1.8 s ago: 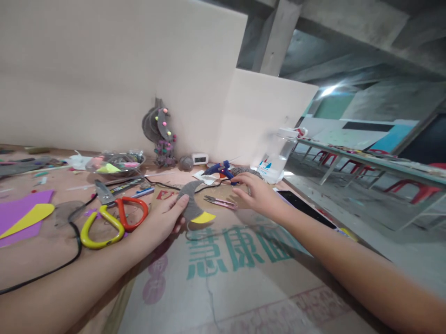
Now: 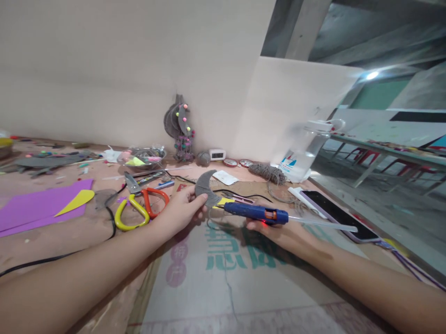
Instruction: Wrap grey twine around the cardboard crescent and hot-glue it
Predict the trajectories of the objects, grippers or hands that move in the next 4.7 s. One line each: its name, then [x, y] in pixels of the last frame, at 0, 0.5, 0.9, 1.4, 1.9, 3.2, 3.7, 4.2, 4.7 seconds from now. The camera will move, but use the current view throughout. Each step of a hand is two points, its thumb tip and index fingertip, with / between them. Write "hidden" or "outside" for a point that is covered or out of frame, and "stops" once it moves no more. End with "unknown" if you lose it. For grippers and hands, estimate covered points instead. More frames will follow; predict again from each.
right hand: [246, 222]/[249, 220] [245, 223]/[241, 213] [243, 222]/[238, 209] [244, 222]/[238, 208] [243, 223]/[239, 211] [246, 217]/[248, 213] [246, 215]/[248, 207] [249, 212]/[252, 209] [250, 212]/[253, 211]

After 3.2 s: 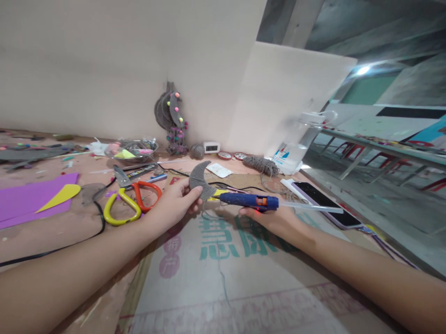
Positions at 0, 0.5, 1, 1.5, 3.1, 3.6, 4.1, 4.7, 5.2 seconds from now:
blue hot glue gun: [249, 200] [251, 199] [251, 196] [252, 195] [267, 188] [261, 192] [256, 196] [256, 196] [269, 162]
right hand: [239, 207]/[241, 203] [240, 205]/[242, 198] [242, 203]/[245, 200] [244, 203]/[246, 201] [256, 195]/[251, 199] unknown

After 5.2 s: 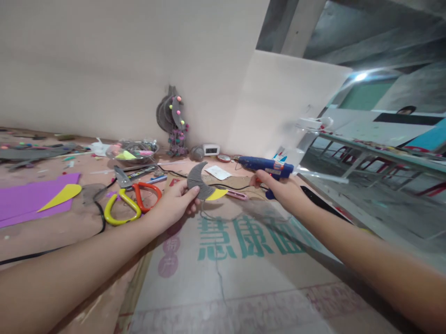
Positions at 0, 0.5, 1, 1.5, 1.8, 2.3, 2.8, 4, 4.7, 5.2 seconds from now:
twine-wrapped yellow cardboard crescent: [198, 183] [199, 185] [199, 190] [206, 192] [206, 190] [208, 192] [207, 192] [212, 197] [212, 199] [214, 202]
blue hot glue gun: [266, 167] [232, 163] stops
left hand: [202, 189]/[200, 194] [204, 188]/[202, 195] [202, 189]/[194, 173] [205, 200]/[207, 196] [212, 215]/[210, 201] [212, 213]/[206, 205] [212, 209]/[203, 202] [213, 221]/[206, 210] [212, 218]/[204, 210] [211, 220]/[204, 213]
right hand: [259, 172]/[254, 184] [229, 168]/[234, 173] [237, 195]/[240, 199] [221, 220]/[219, 224] [232, 207]/[228, 209] [237, 202]/[234, 202] [236, 202]/[234, 204] [238, 199]/[229, 196] [251, 185]/[244, 184] [230, 211]/[231, 218]

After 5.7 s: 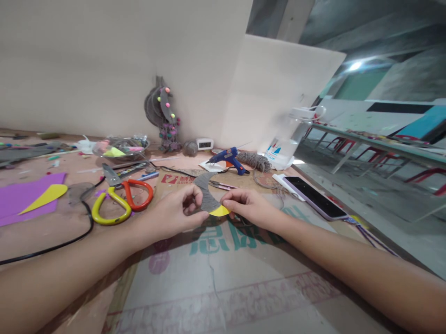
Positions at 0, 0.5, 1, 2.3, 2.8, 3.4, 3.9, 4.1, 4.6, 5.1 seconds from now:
twine-wrapped yellow cardboard crescent: [208, 196] [205, 197] [204, 193] [203, 172] [197, 181] [203, 187] [205, 190] stops
left hand: [205, 215]/[198, 207] [195, 192]/[192, 207] [194, 189]/[202, 188] [188, 182]/[188, 168] [199, 188]/[199, 168] [195, 190]/[202, 191] [208, 206]/[204, 192] [208, 204]/[204, 194] [207, 204]/[204, 195] [199, 192]/[204, 195]
right hand: [223, 203]/[222, 209] [228, 192]/[218, 192] [221, 206]/[222, 210] [223, 197]/[223, 200] [218, 203]/[219, 209] [220, 196]/[217, 205] [221, 194]/[220, 203] [221, 194]/[220, 204] [221, 194]/[220, 201] [225, 188]/[217, 190]

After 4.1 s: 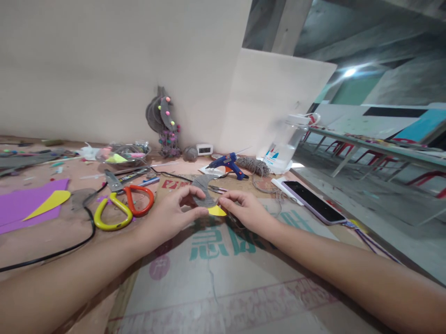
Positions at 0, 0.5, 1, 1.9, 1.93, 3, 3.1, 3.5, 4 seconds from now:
twine-wrapped yellow cardboard crescent: [206, 197] [206, 195] [206, 196] [194, 190] [192, 189] [186, 184] stops
left hand: [207, 209]/[204, 199] [206, 209]/[204, 200] [199, 198]/[204, 200] [203, 198]/[201, 194] [203, 197]/[200, 194] [197, 190]/[195, 191] stops
right hand: [220, 199]/[219, 208] [220, 199]/[219, 206] [224, 193]/[216, 196] [219, 206]/[216, 202] [220, 205]/[217, 200] [223, 210]/[224, 204] [224, 208]/[226, 211] [225, 217]/[222, 222] [241, 176]/[242, 180]

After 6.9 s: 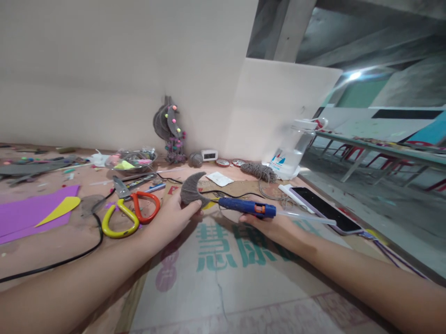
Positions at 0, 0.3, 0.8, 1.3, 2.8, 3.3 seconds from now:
twine-wrapped yellow cardboard crescent: [190, 190] [190, 191] [191, 190] [191, 190] hidden [207, 206]
blue hot glue gun: [247, 208] [248, 208] [248, 207] hidden [232, 167] [232, 167]

